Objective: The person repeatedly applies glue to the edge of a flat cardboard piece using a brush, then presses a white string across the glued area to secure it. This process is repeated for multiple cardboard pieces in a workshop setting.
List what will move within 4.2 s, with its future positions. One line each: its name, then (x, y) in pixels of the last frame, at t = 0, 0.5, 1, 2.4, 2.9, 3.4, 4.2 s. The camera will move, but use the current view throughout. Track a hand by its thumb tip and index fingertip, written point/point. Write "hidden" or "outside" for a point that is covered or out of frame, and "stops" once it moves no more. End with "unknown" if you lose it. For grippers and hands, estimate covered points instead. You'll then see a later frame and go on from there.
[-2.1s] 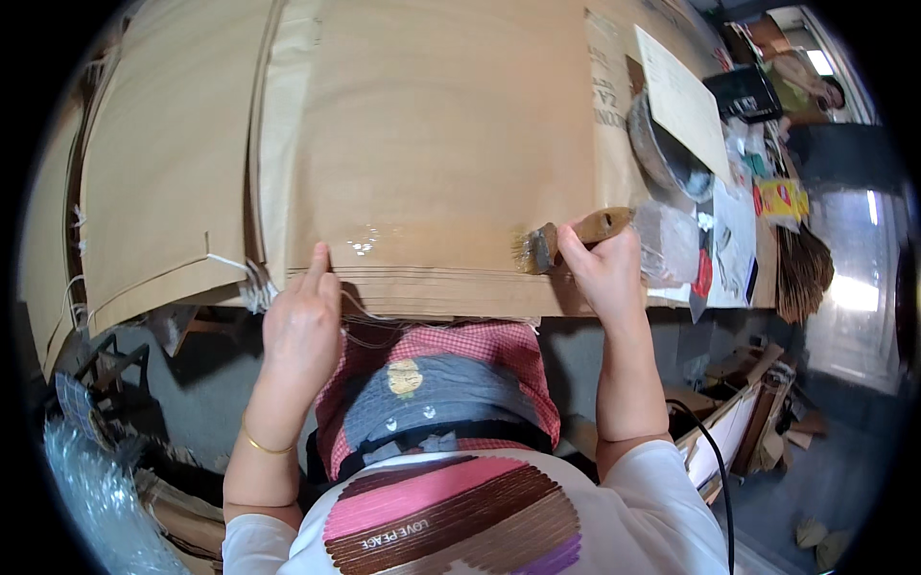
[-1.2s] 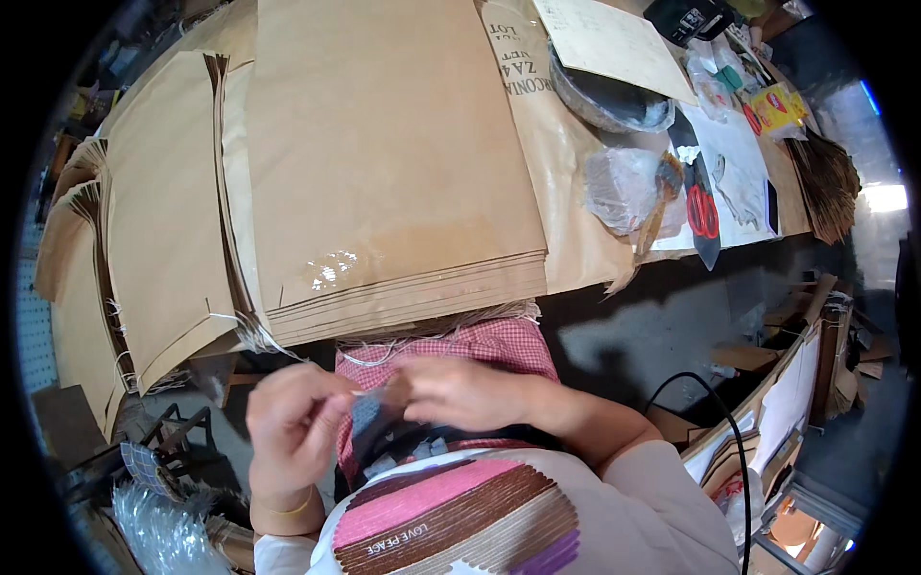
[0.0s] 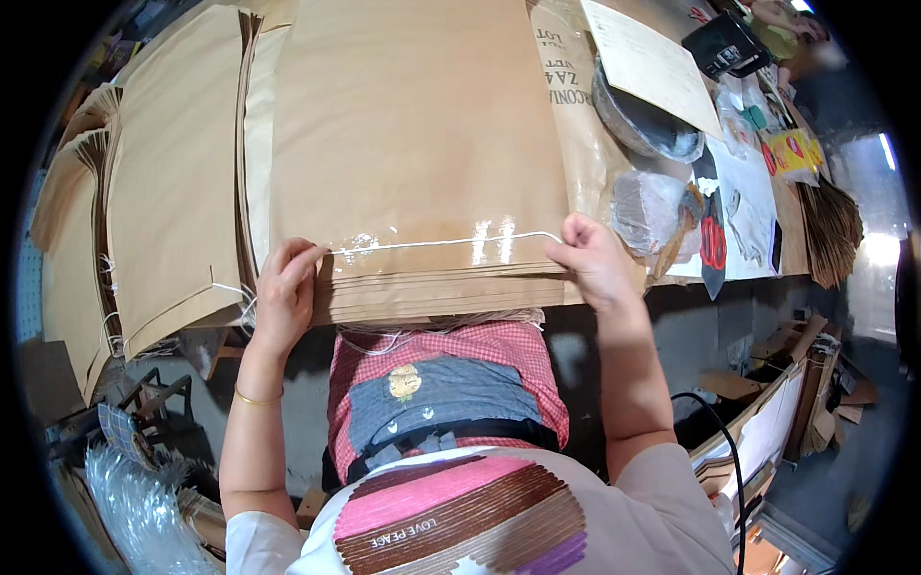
wooden-handled glue brush: (679, 230) (679, 230) (679, 230) (679, 230) (679, 230) (680, 230) (701, 135)
flat brown paper bag: (414, 115) (404, 113) (401, 110) (196, 151) (174, 171) stops
white string: (443, 241) (416, 245) (596, 285) (339, 283) (228, 290) stops
left hand: (307, 267)/(319, 251) (320, 293)/(324, 257) (310, 247)/(302, 239) (148, 339)/(162, 345) (135, 305)/(126, 301) (288, 249)/(271, 212) (381, 335)/(384, 315)
right hand: (540, 249)/(570, 248) (533, 246)/(534, 232) (520, 223)/(531, 219) (375, 232)/(363, 211) (373, 363)/(356, 338) (681, 260)/(676, 234) (691, 122)/(695, 141)

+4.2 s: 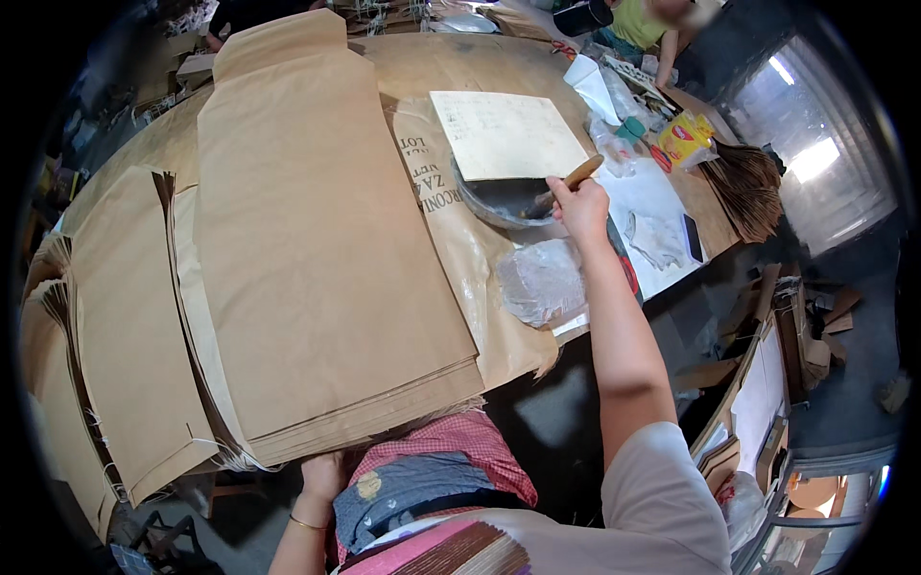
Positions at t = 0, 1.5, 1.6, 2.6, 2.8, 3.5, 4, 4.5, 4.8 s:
wooden-handled glue brush: (564, 184) (423, 338) (417, 324) (560, 287) stops
flat brown paper bag: (317, 230) (317, 230) (317, 230) (317, 230) (317, 230) (311, 270) (312, 275) (300, 272) (300, 279)
white string: hidden (305, 453) (310, 453) (350, 431) (352, 376) (361, 374) (360, 374) (336, 381) (334, 384)
left hand: (343, 455)/(340, 437) (286, 460)/(283, 451) (286, 458)/(282, 451) (239, 459)/(235, 455) (253, 408)/(252, 407) (271, 423)/(278, 402) (272, 420)/(278, 403) (289, 445)/(271, 407) (272, 435)/(265, 405)
right hand: (551, 176)/(562, 191) (417, 334)/(436, 338) (411, 324)/(434, 326) (465, 387)/(451, 382) (457, 336)/(456, 332) (457, 341)/(468, 322) (457, 348)/(474, 335) (433, 338)/(436, 338) (434, 335)/(440, 337)

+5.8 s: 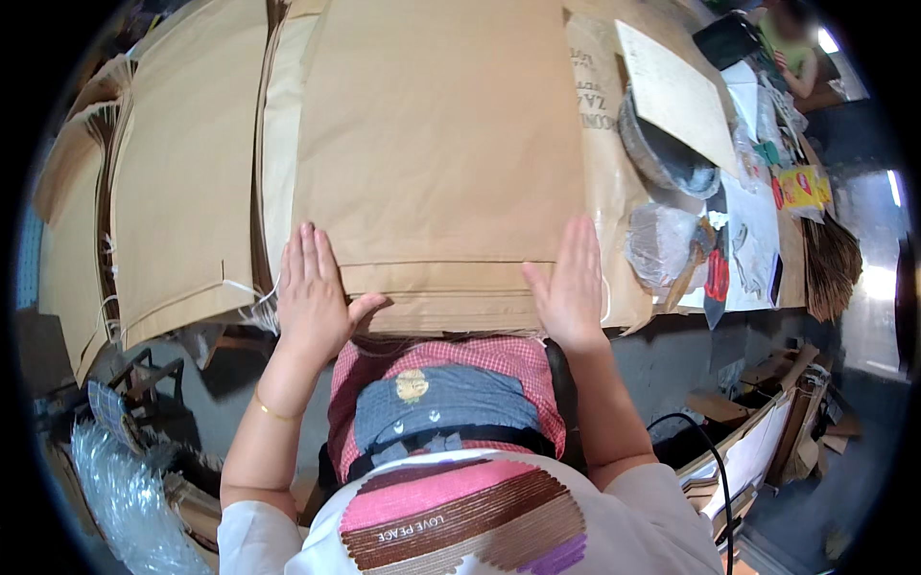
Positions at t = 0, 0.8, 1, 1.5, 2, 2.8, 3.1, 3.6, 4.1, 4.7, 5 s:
wooden-handled glue brush: (691, 259) (691, 259) (691, 259) (691, 259) (701, 277) (497, 246) (548, 228) (683, 264) (683, 272) stops
flat brown paper bag: (439, 129) (262, 123) (172, 161) (187, 170) stops
white string: (606, 299) (432, 274) (286, 267) (246, 287) stops
white string: hidden hidden hidden hidden hidden (398, 330) (390, 329) (435, 363) (434, 366) (459, 328) (452, 252)
left hand: (374, 289)/(319, 230) (180, 314)/(188, 319) (118, 318)/(127, 326) (173, 329)/(167, 328) (390, 348)/(389, 344) (349, 321)/(346, 304) (343, 319)/(340, 307) (373, 388)/(365, 388) (336, 393)/(337, 391) (282, 332)/(282, 327) (322, 259)/(319, 258)
right hand: (525, 265)/(566, 222) (446, 240)/(445, 211) (289, 250)/(285, 217) (642, 272)/(634, 249) (713, 286)/(721, 289) (484, 229)/(502, 246) (542, 223)/(556, 233) (671, 285)/(666, 258) (516, 368)/(508, 357) (609, 319)/(601, 306) (565, 257)/(569, 253)

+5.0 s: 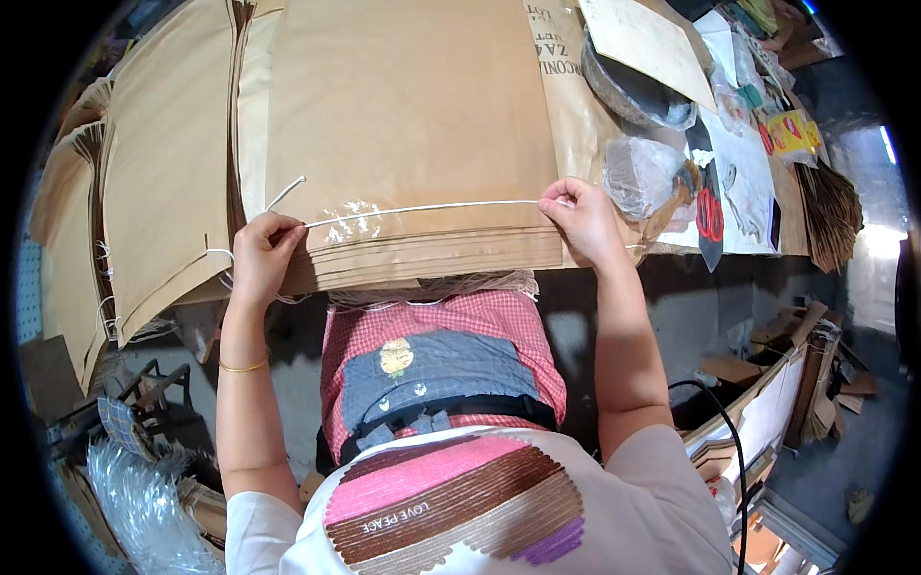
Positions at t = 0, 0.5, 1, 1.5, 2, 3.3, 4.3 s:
wooden-handled glue brush: (668, 206) (668, 206) (668, 206) (668, 206) (668, 206) (668, 206) (686, 101)
flat brown paper bag: (410, 103) (407, 103) (402, 104) (396, 97) (407, 104) (156, 167) (168, 171)
white string: (424, 207) (426, 209) (432, 209) (291, 192) (565, 233) (250, 254) (216, 265)
left hand: (299, 228)/(296, 228) (296, 234)/(296, 225) (312, 252)/(324, 224) (310, 224)/(302, 217) (362, 260)/(308, 194) (118, 311)/(117, 316) (367, 318)/(365, 316)
right hand: (543, 203)/(547, 199) (533, 217)/(564, 215) (538, 206)/(559, 200) (516, 193)/(523, 188) (467, 231)/(499, 174) (260, 263)/(256, 231) (687, 100)/(695, 111)

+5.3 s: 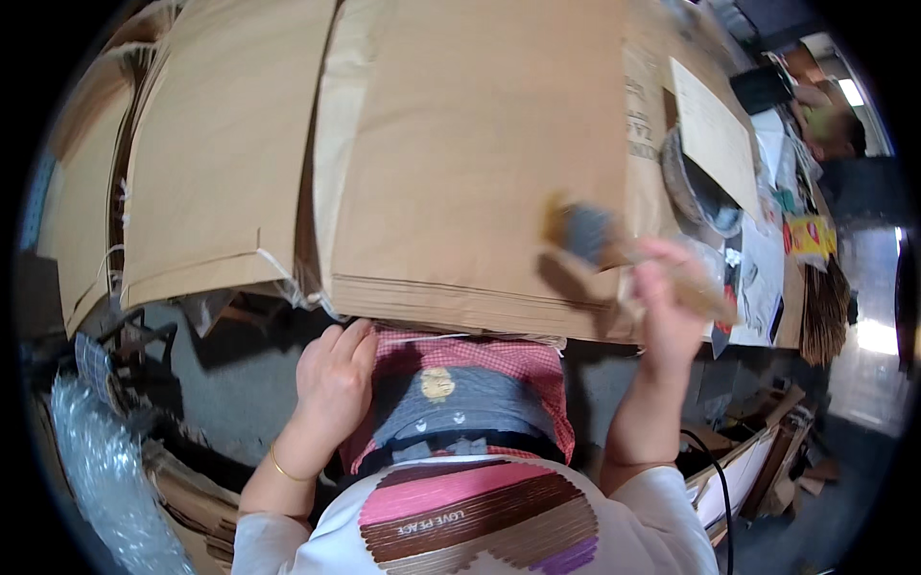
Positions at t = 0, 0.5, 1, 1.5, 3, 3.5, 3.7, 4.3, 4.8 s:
wooden-handled glue brush: (626, 252) (452, 272) (600, 269) (701, 282) (694, 288) stops
flat brown paper bag: (486, 144) (486, 144) (486, 144) (486, 144) (506, 152) (493, 144) (486, 140) (485, 146) (506, 115)
white string: hidden (402, 322) (398, 322) (432, 328) (499, 262) (486, 261) (407, 255) (614, 281) (607, 264)
left hand: (366, 354)/(371, 342) (372, 320)/(371, 305) (365, 310)/(361, 306) (373, 336)/(367, 337) (358, 246)/(364, 237) (383, 290)/(390, 252) (381, 256)/(375, 248) (447, 294)/(442, 231) (359, 245)/(338, 202)
right hand: (644, 259)/(649, 248) (441, 274)/(442, 259) (591, 262)/(599, 270) (702, 297)/(703, 274) (587, 288)/(609, 281) (578, 276)/(580, 272) (572, 257)/(579, 261) (474, 282)/(504, 228) (605, 269)/(615, 244)

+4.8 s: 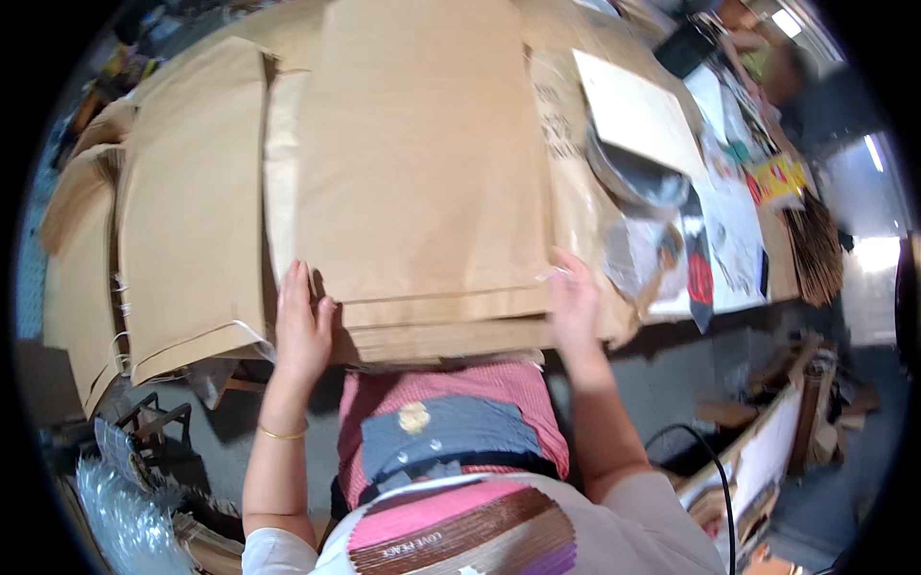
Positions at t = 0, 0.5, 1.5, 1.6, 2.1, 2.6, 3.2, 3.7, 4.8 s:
wooden-handled glue brush: (658, 267) (658, 267) (665, 274) (670, 275) (548, 312) (431, 275) (620, 241) (658, 269) (658, 269)
flat brown paper bag: (424, 158) (282, 176) (195, 232) stops
white string: (553, 273) (452, 291) (253, 325) stops
white string: hidden hidden hidden hidden (395, 376) (387, 373) (381, 368) (419, 433) (445, 292)
left hand: (325, 300)/(301, 265) (204, 358)/(213, 366) (364, 403)/(359, 402) (368, 392)/(367, 388) (381, 397)/(382, 388) (350, 358)/(346, 345) (341, 356)/(337, 352) (394, 437)/(391, 434) (321, 307)/(326, 291)
right hand: (557, 279)/(563, 252) (465, 272)/(457, 254) (669, 302)/(662, 270) (673, 298)/(673, 272) (560, 284)/(554, 286) (416, 265)/(435, 283) (637, 233)/(626, 231) (441, 439)/(426, 420) (543, 299)/(561, 288)

